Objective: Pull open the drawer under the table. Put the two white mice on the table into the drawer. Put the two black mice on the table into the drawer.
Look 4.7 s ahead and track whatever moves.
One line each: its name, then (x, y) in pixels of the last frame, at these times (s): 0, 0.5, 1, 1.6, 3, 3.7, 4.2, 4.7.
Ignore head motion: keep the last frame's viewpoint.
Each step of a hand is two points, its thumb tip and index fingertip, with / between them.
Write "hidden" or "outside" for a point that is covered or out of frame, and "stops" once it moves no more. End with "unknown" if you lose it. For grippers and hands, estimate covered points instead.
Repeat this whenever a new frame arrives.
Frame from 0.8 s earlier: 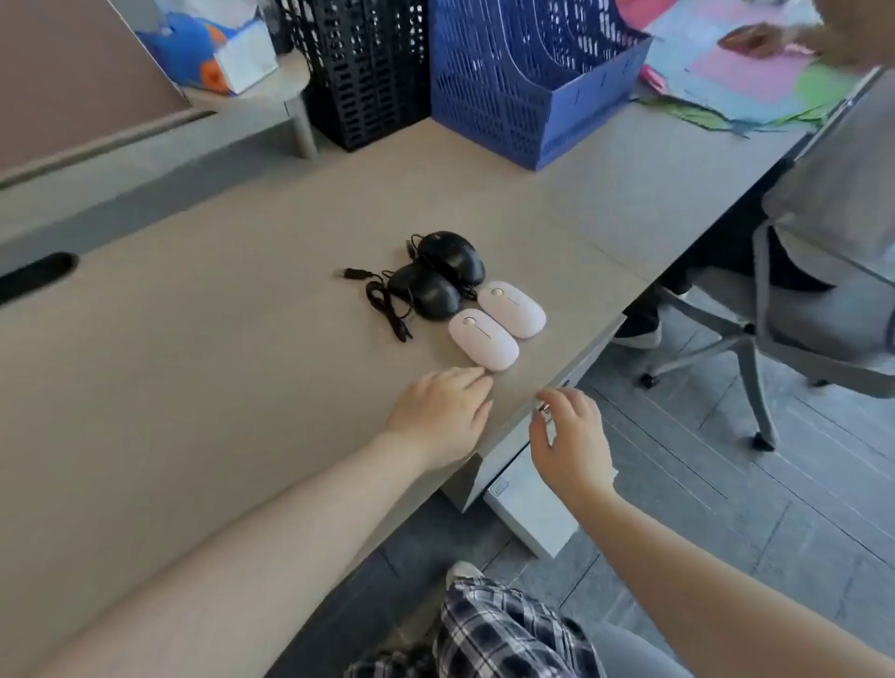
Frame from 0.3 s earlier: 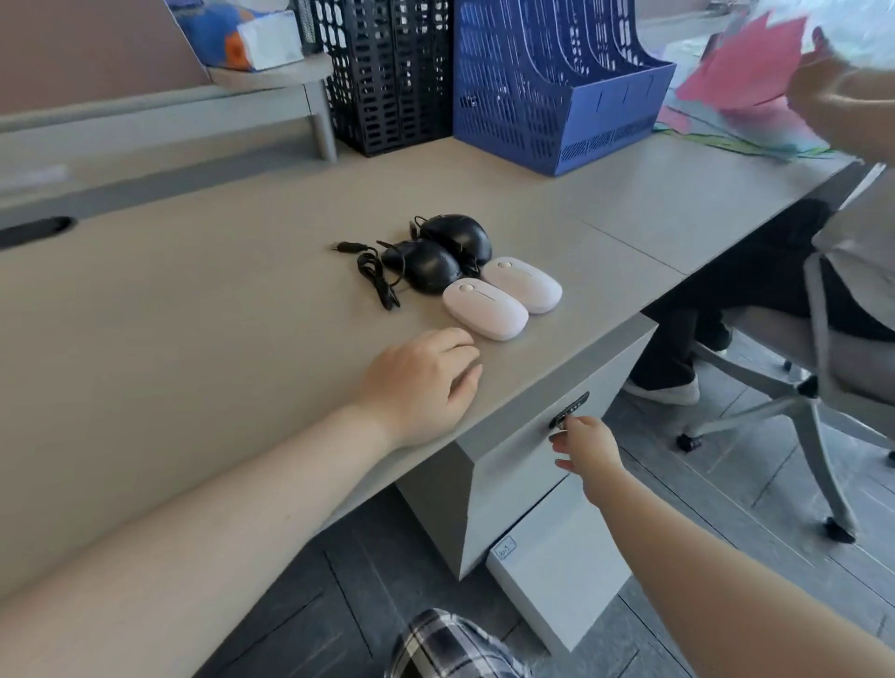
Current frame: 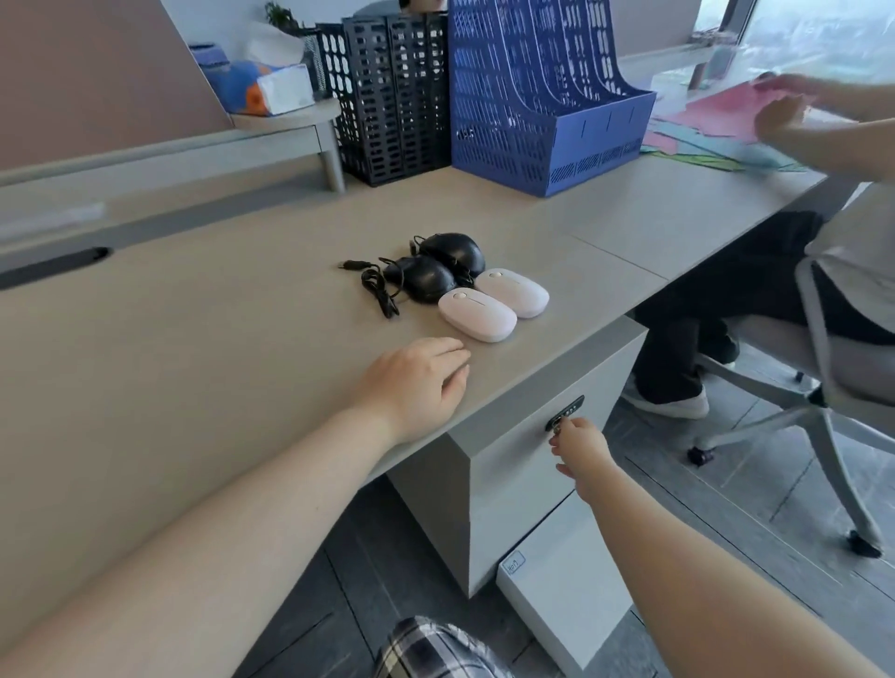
gray cabinet drawer: (552, 419) (557, 463) (606, 495) (632, 529) stops
white wireless mouse: (477, 315) (477, 315) (477, 315) (477, 315) (632, 418) (568, 471) (559, 465) (549, 460)
white wireless mouse: (513, 292) (513, 292) (513, 292) (513, 292) (668, 402) (595, 439) stops
left hand: (464, 370)/(464, 363) (465, 371)/(468, 343) (480, 400)/(458, 378) (492, 353)/(468, 351) (672, 445)/(594, 358) (592, 484)/(546, 422) (589, 469)/(550, 421) (528, 297)/(503, 270)
right hand: (567, 424)/(553, 430) (574, 421)/(585, 451) (665, 475)/(685, 498) (671, 443)/(682, 454) (666, 422)/(682, 406) (593, 455)/(610, 445) (593, 436)/(610, 435) (558, 292)/(567, 275)

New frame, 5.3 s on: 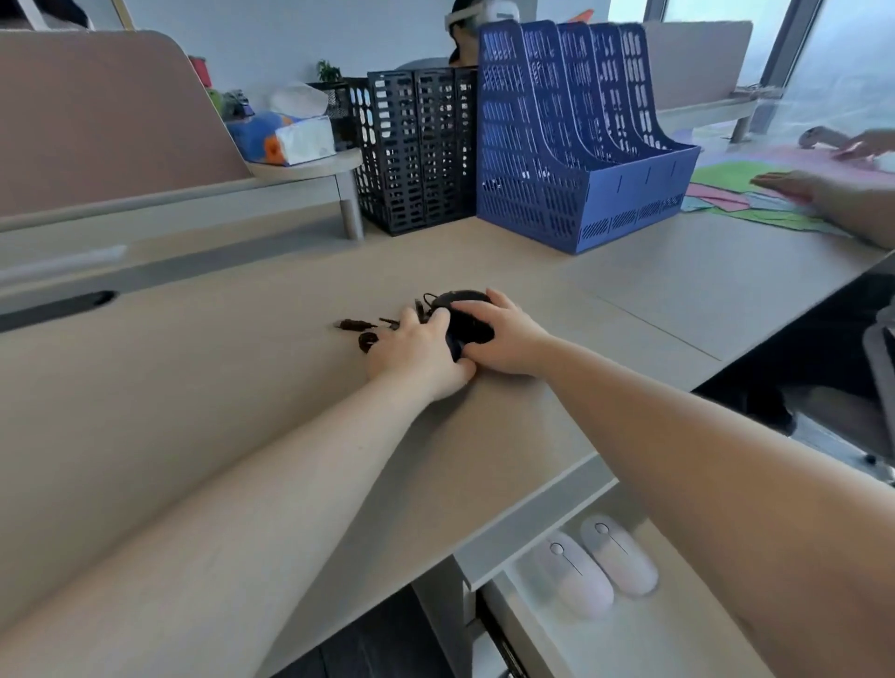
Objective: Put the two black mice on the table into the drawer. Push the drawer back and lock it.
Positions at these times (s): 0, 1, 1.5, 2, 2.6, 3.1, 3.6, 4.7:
gray cabinet drawer: (636, 615) (636, 615) (636, 615) (636, 615) (636, 615) outside (647, 600) (572, 519)
black wired mouse: (427, 344) (573, 481) outside outside outside outside outside hidden
black wired mouse: (466, 315) (651, 440) (737, 638) (705, 649) (727, 667) (725, 674) (725, 674) hidden
left hand: (465, 359)/(442, 323) (563, 486)/(586, 449) outside/(696, 643) outside/(670, 655) outside/(656, 617) (639, 491)/(619, 422) (528, 404)/(488, 368) (518, 393)/(488, 354)
right hand: (462, 345)/(453, 298) (657, 485)/(650, 414) outside/(730, 623) outside/(691, 612) (750, 624)/(738, 588) outside (819, 615)/(817, 629) (620, 510)/(606, 495)

